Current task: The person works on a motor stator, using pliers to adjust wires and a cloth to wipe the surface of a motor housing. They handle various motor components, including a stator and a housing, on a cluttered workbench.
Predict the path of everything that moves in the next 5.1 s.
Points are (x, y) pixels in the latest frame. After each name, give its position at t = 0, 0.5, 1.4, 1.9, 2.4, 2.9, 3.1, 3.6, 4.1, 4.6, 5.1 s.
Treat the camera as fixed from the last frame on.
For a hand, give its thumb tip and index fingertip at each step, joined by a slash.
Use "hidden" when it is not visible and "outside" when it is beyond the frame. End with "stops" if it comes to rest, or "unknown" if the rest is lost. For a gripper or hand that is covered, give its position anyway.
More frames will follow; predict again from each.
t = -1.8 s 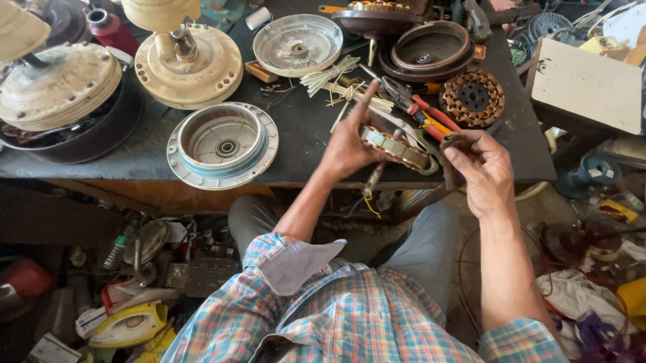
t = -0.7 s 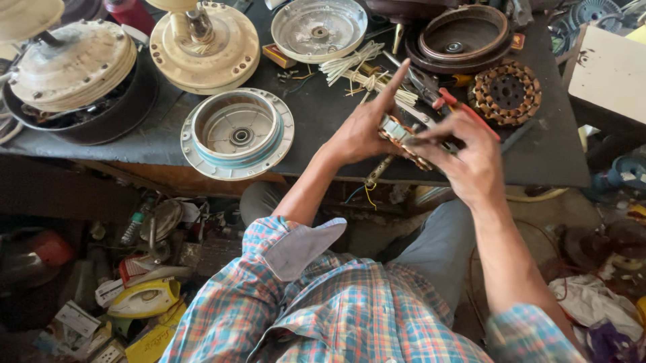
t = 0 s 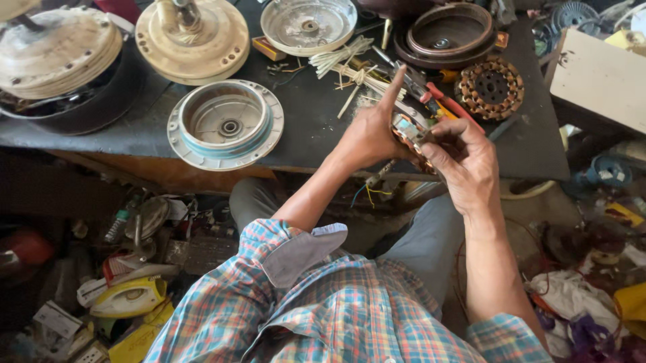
copper-wound stator with shaft and wires: (412, 139) (422, 152) (430, 152) (434, 155) (434, 156) (432, 150) (430, 152) (432, 153) (408, 131) (410, 133) (417, 132)
folded brown abrasive cloth strip: (442, 142) (438, 142) (442, 137) (446, 131) (453, 142) (451, 184) (448, 186) (449, 173) (428, 158) (442, 160) (480, 144)
left hand: (414, 153)/(400, 59) (413, 145)/(420, 63) (420, 146)/(430, 56) (418, 141)/(440, 57) (418, 146)/(437, 59) (424, 156)/(426, 56) (423, 149)/(428, 59) (411, 143)/(435, 61) (391, 147)/(356, 71) (413, 172)/(381, 91) (430, 171)/(394, 85)
right hand: (425, 149)/(436, 140) (417, 152)/(430, 130) (424, 150)/(453, 120) (423, 134)/(454, 112) (432, 150)/(461, 126) (456, 172)/(468, 169) (479, 165)/(486, 166) (420, 167)/(439, 137) (409, 153)/(429, 128) (410, 159)/(433, 132) (471, 146)/(473, 131)

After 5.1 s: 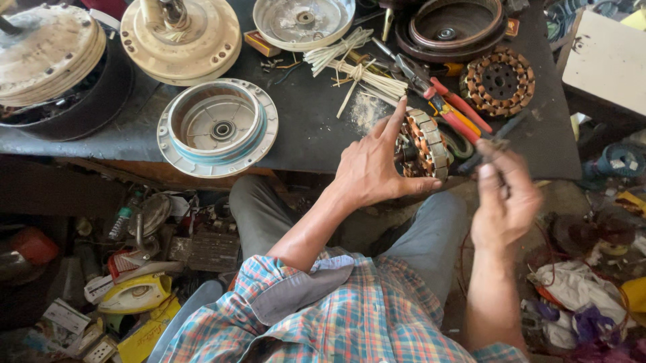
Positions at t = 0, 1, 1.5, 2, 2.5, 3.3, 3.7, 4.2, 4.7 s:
copper-wound stator with shaft and wires: (422, 147) (437, 154) (444, 160) (445, 160) (445, 166) (442, 161) (438, 161) (429, 157) (436, 151)
folded brown abrasive cloth strip: (493, 161) (466, 142) hidden hidden hidden (472, 183) (471, 207) (466, 138) (497, 131)
left hand: (437, 191)/(397, 94) (444, 201)/(428, 88) (443, 203)/(440, 98) (448, 205)/(441, 98) (450, 210)/(451, 100) (442, 200)/(441, 96) (438, 195)/(442, 94) (436, 188)/(463, 98) (440, 170)/(446, 119)
right hand: (481, 163)/(485, 146) (455, 140)/(465, 132) (468, 127)/(519, 91) (470, 127)/(522, 81) (479, 134)/(527, 89) (471, 185)/(490, 172) (488, 181)/(490, 170) (473, 158)/(458, 138) (493, 144)/(514, 134)

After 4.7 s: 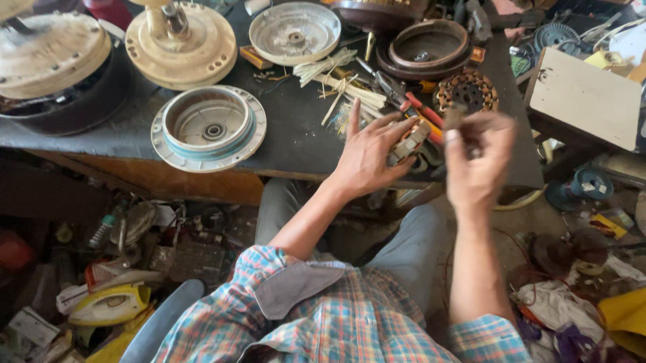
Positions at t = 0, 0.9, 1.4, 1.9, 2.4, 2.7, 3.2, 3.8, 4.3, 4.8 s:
copper-wound stator with shaft and wires: (407, 144) (413, 149) (418, 147) (415, 151) (414, 148) (414, 149) stops
folded brown abrasive cloth strip: (456, 123) (416, 146) (417, 150) (450, 159) (461, 143) (421, 145) (411, 157) (413, 159) (416, 159) (434, 145)
left hand: (411, 162)/(415, 115) (415, 165)/(427, 117) (411, 176)/(427, 125) (417, 168)/(426, 123) (417, 165)/(426, 122) (418, 169)/(426, 121) (419, 173)/(426, 121) (416, 173)/(429, 127) (421, 173)/(428, 129) (416, 172)/(426, 110)
right hand: (453, 135)/(470, 125) (416, 162)/(406, 159) (416, 167)/(411, 166) (440, 149)/(435, 134) (466, 132)/(472, 127) (426, 159)/(431, 134) (422, 153)/(417, 144) (431, 153)/(426, 152) (429, 147)/(430, 148) (440, 145)/(440, 135)

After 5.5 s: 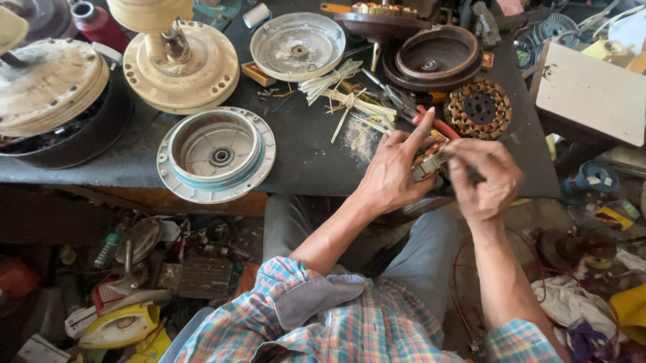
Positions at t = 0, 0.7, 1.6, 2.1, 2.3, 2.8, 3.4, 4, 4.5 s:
copper-wound stator with shaft and wires: (430, 160) (413, 163) (434, 161) (440, 163) (435, 165) (434, 160) (409, 162) (399, 161) (398, 169)
folded brown abrasive cloth strip: (436, 161) (437, 146) (429, 187) (442, 183) (426, 189) (431, 174) (430, 143) (443, 115) (439, 113)
left hand: (429, 179)/(427, 106) (409, 179)/(400, 100) (428, 186)/(422, 91) (441, 181)/(430, 92) (424, 188)/(426, 95) (433, 184)/(419, 94) (410, 175)/(376, 98) (400, 174)/(371, 93) (405, 188)/(365, 105)
right hand: (452, 154)/(451, 146) (443, 147)/(443, 140) (445, 198)/(434, 175) (473, 185)/(452, 163) (447, 205)/(433, 180) (458, 179)/(449, 162) (433, 158)/(431, 139) (446, 121)/(443, 94) (412, 173)/(420, 143)

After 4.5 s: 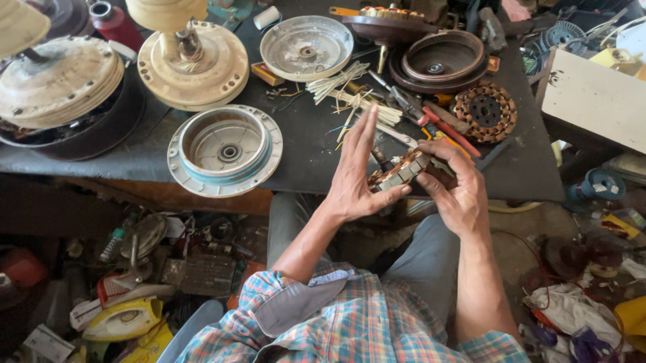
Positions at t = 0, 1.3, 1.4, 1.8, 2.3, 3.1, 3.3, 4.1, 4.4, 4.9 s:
copper-wound stator with shaft and wires: (402, 171) (428, 175) (424, 180) (403, 194) (399, 200) (377, 214) (367, 201) (353, 162) (292, 132) (263, 105)
round silver motor housing with blue ring: (224, 150) (224, 150) (224, 150) (224, 150) (224, 150) (224, 150) (224, 150) (199, 176) (170, 206) (179, 214)
left hand: (409, 191)/(370, 106) (407, 196)/(365, 125) (402, 204)/(362, 127) (377, 220)/(360, 141) (366, 222)/(366, 154) (287, 200)/(260, 163) (221, 167)/(144, 149) (196, 196)/(109, 165) (161, 229)/(69, 203) (166, 238)/(84, 204)
right hand: (416, 176)/(425, 146) (426, 183)/(463, 134) (434, 187)/(459, 137) (453, 182)/(421, 152) (456, 180)/(397, 165) (434, 193)/(373, 176) (426, 182)/(383, 166) (372, 163)/(392, 122) (290, 148)/(319, 96) (251, 129)/(282, 68)

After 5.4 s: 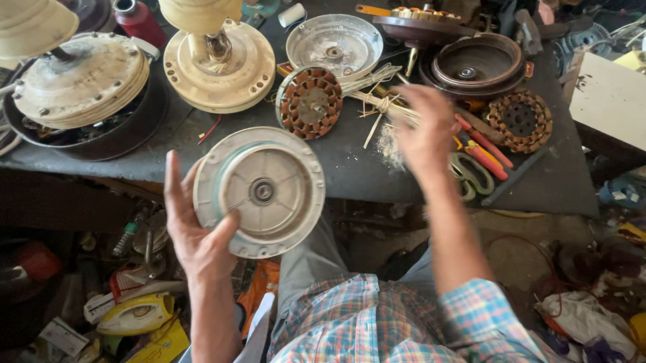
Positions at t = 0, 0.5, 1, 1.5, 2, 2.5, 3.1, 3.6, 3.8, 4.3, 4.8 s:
folded brown abrasive cloth strip: (479, 124) (481, 115) (401, 181) hidden hidden hidden hidden hidden hidden hidden hidden
round silver motor housing with blue ring: (259, 192) (362, 141) (400, 145) (394, 160) (394, 165) (385, 167) (384, 162) (397, 179) (374, 162) (361, 165) (366, 162)
left hand: (237, 216)/(171, 153) (340, 159)/(322, 76) (399, 166)/(390, 94) (383, 171)/(397, 129) (381, 178)/(394, 140) (369, 182)/(381, 143) (358, 175)/(368, 140) (404, 206)/(399, 133) (379, 180)/(365, 123) (364, 181)/(341, 125) (366, 181)/(345, 125)
right hand: (393, 113)/(399, 90) (478, 113)/(477, 106) (389, 193)/(383, 181) (359, 221)/(356, 213) (382, 215)/(378, 205) (354, 229)/(347, 214) (353, 230)/(347, 210) (369, 213)/(373, 211) (366, 214)/(364, 208) (344, 229)/(335, 211) (360, 223)/(352, 208)

